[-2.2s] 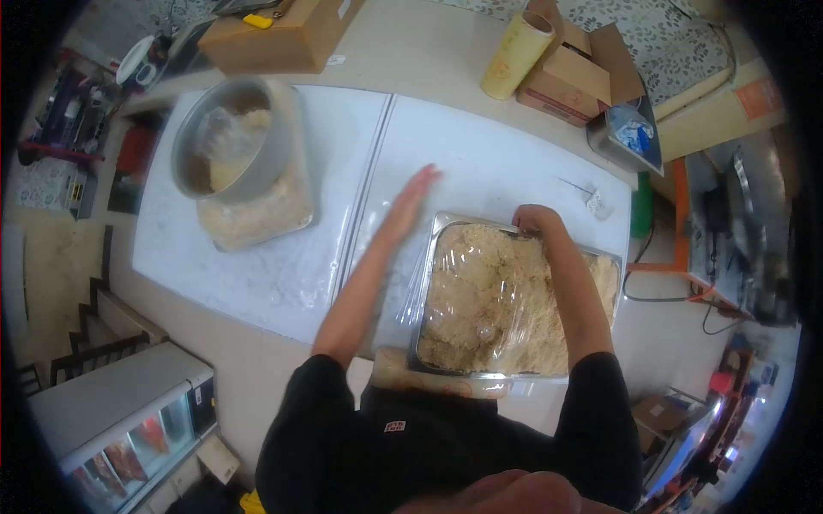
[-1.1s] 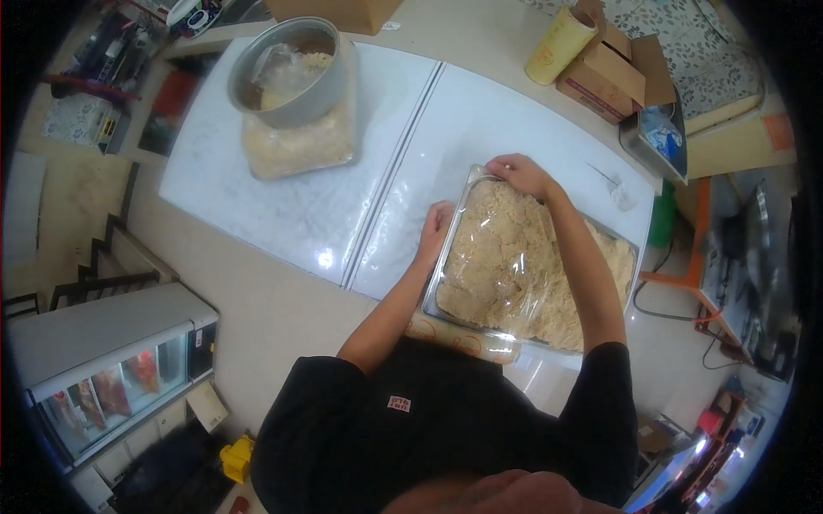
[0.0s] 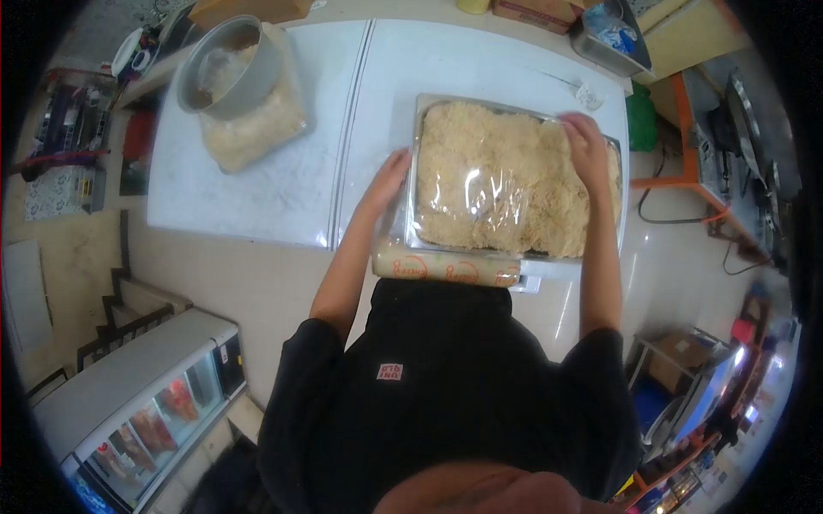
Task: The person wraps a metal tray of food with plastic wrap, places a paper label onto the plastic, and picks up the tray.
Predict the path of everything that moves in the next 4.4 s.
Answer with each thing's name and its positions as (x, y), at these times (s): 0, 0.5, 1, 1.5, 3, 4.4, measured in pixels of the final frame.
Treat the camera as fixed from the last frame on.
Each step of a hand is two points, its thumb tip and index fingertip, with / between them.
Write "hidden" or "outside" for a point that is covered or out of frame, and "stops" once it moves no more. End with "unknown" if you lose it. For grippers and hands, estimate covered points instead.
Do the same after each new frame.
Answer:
metal tray of breaded food: (517, 180) (517, 180) (517, 180) (517, 180) outside (457, 200)
plastic wrap roll with orange print: (446, 267) (449, 270) (455, 275) (451, 275) hidden (426, 96)
left hand: (409, 154)/(416, 155) (402, 219)/(406, 213) (405, 230)/(404, 223) (400, 218)/(402, 213) outside (432, 98)/(429, 100)
right hand: (570, 124)/(568, 117) (541, 277)/(542, 271) (508, 283)/(505, 284) (577, 268)/(570, 269) (747, 130)/(734, 116) (487, 81)/(484, 81)

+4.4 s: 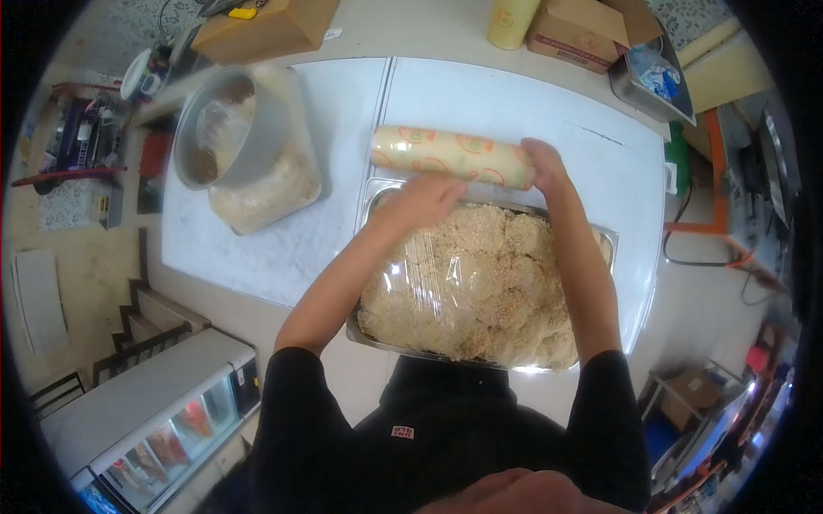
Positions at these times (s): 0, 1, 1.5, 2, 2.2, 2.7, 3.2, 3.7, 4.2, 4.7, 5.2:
metal tray of breaded food: (478, 280) (478, 280) (478, 280) (478, 280) (478, 280) (478, 280) (478, 280) (478, 280) (476, 274) (453, 232) (453, 223)
plastic wrap roll with orange print: (453, 155) (457, 147) (471, 145) (532, 210) (529, 267) (529, 360) (498, 420) (485, 371) (487, 364) (495, 371) (508, 367)
left hand: (460, 184)/(456, 181) (430, 178)/(417, 185) (409, 123)/(404, 131) (430, 264)/(441, 222) (430, 349)/(433, 303) (440, 418)/(440, 387) (420, 439)/(428, 421) (419, 361)/(424, 345) (344, 317)/(339, 301) (351, 304)/(343, 292) (391, 307)/(383, 298)
right hand: (522, 144)/(518, 142) (529, 140)/(525, 134) (552, 152)/(552, 145) (644, 206)/(644, 203) (645, 253)/(647, 235) (640, 351)/(623, 332) (571, 427)/(569, 409) (532, 404)/(533, 394) (532, 383)/(533, 379) (532, 390)/(538, 382) (537, 390)/(544, 379)

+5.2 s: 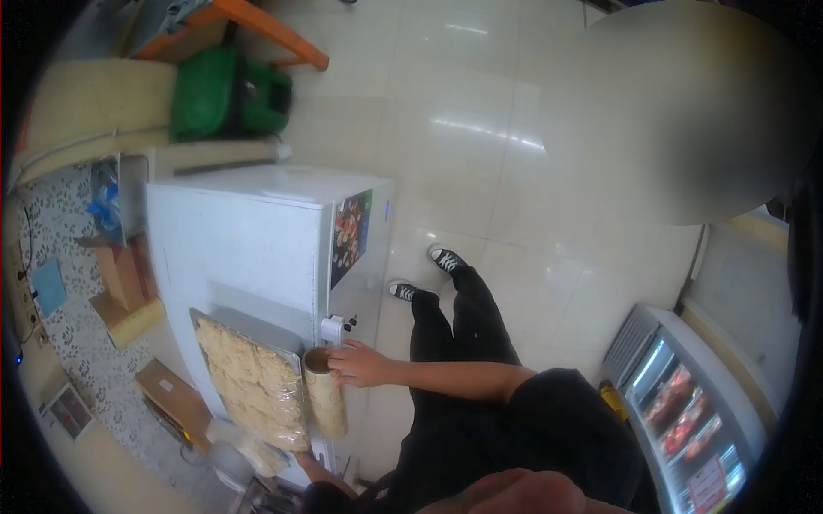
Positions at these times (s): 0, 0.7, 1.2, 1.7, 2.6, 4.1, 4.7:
plastic wrap roll with orange print: (325, 392) (332, 393) (335, 391) (307, 387) (299, 377) stops
small white paper label: hidden hidden hidden hidden (309, 116) (156, 263) (100, 269)
left hand: (283, 445)/(294, 435) (326, 435)/(327, 422) (318, 430)/(320, 420) (302, 440)/(303, 432) (204, 183)/(205, 193) (196, 225)/(193, 223) (232, 260)/(230, 257)
right hand: (340, 382)/(334, 367) (316, 383)/(319, 370) (307, 381)/(308, 368) (274, 357)/(277, 345) (303, 120)/(301, 119) (134, 261)/(139, 267) (95, 275)/(96, 275)

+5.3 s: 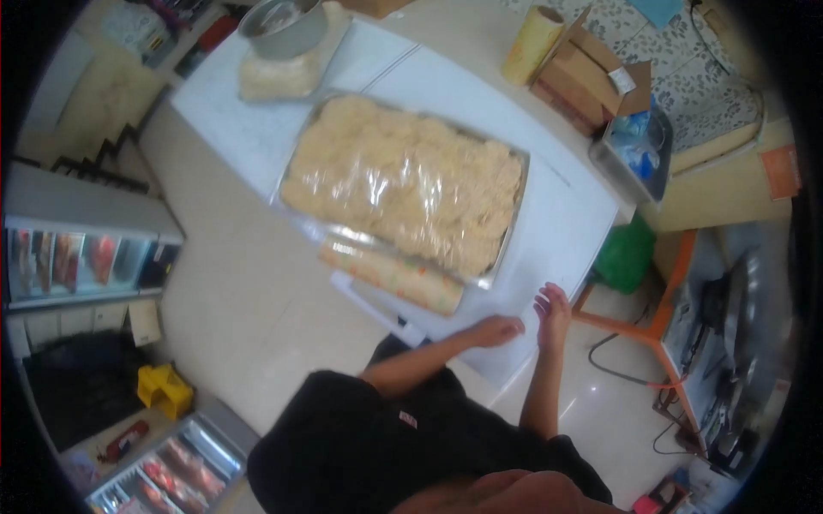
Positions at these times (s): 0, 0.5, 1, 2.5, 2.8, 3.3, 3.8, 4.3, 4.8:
metal tray of breaded food: (401, 184) (401, 184) (401, 184) (409, 31) outside (384, 236) (396, 245) stops
plastic wrap roll with orange print: (391, 274) (392, 274) (396, 274) hidden hidden (454, 184) (454, 184) (457, 178) (483, 167)
left hand: (516, 334)/(520, 330) (329, 258)/(318, 252) (327, 234)/(336, 235) (274, 1)/(291, 8) outside (265, 197)/(279, 206) (330, 144)/(324, 134) (432, 167)/(419, 169) (444, 129)/(437, 136)
right hand: (552, 292)/(548, 285) (461, 304)/(462, 297) (451, 288)/(455, 280) (597, 59)/(590, 61) (642, 8)/(625, 5) (519, 251)/(507, 262) (534, 250)/(528, 252) (523, 169)/(526, 171) (549, 175)/(550, 174)

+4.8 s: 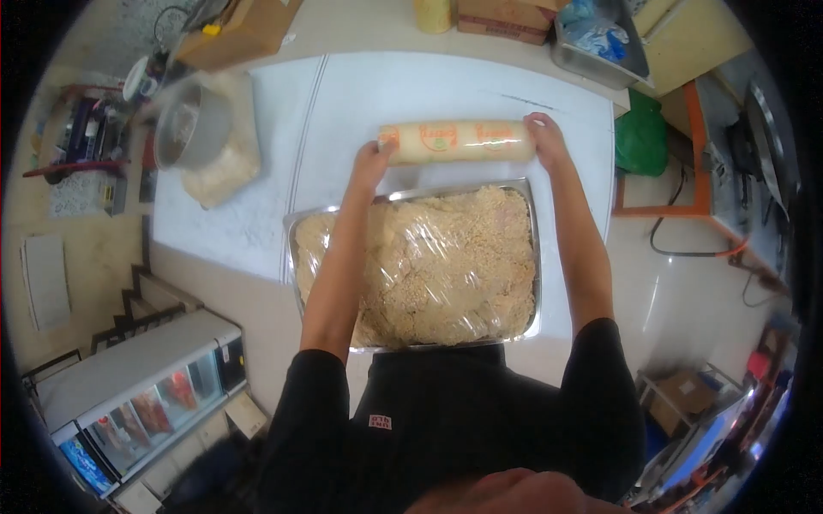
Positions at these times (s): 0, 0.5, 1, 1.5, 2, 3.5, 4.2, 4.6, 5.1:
metal tray of breaded food: (414, 266) (414, 266) (414, 266) (414, 266) (414, 266) (414, 266) (390, 173) (385, 179) (385, 179)
plastic wrap roll with orange print: (457, 141) (480, 151) (520, 272) (533, 367) (509, 345) (463, 289) (463, 286) (465, 277) (461, 276)
left hand: (393, 138)/(392, 145) (410, 183)/(419, 175) (452, 341)/(455, 315) (484, 424)/(485, 408) (455, 368)/(458, 358) (394, 278)/(388, 272) (400, 278)/(406, 272) (398, 260)/(404, 257) (397, 256)/(393, 248)
right hand: (525, 116)/(526, 113) (581, 124)/(583, 127) (633, 254)/(626, 257) (617, 348)/(608, 336) (570, 341)/(567, 334) (516, 267)/(527, 247) (521, 124)/(506, 126) (550, 186)/(548, 172) (504, 281)/(508, 264)

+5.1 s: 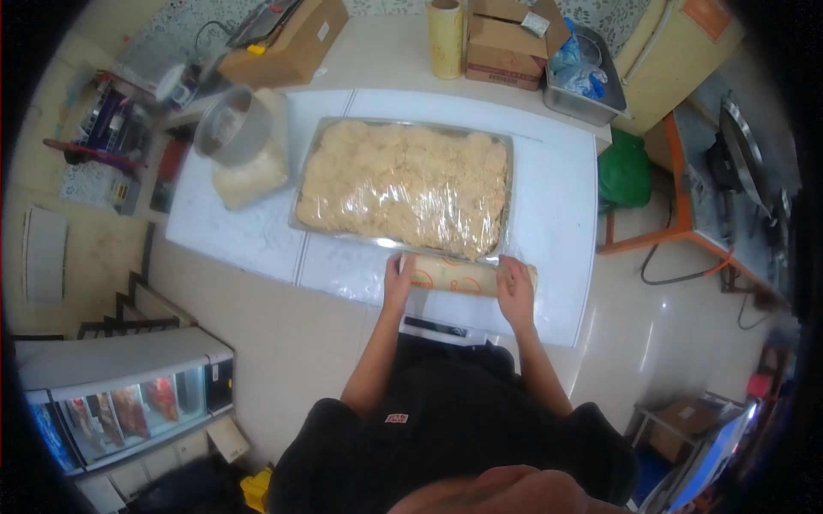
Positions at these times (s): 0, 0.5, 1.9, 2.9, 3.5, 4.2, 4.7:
metal tray of breaded food: (404, 188) (395, 179) (393, 168) (454, 232) (486, 290) (458, 227) (448, 227)
left hand: (409, 257)/(404, 253) (295, 169)/(283, 162) (240, 199)/(255, 194) (281, 278)/(293, 268) (353, 259)/(359, 275) (333, 170)/(344, 177) (502, 160)/(504, 146)
right hand: (505, 271)/(507, 257) (510, 202)/(504, 206) (567, 110)/(561, 123) (629, 171)/(617, 172) (613, 289)/(603, 296) (580, 252)/(567, 255) (570, 254)/(557, 255)

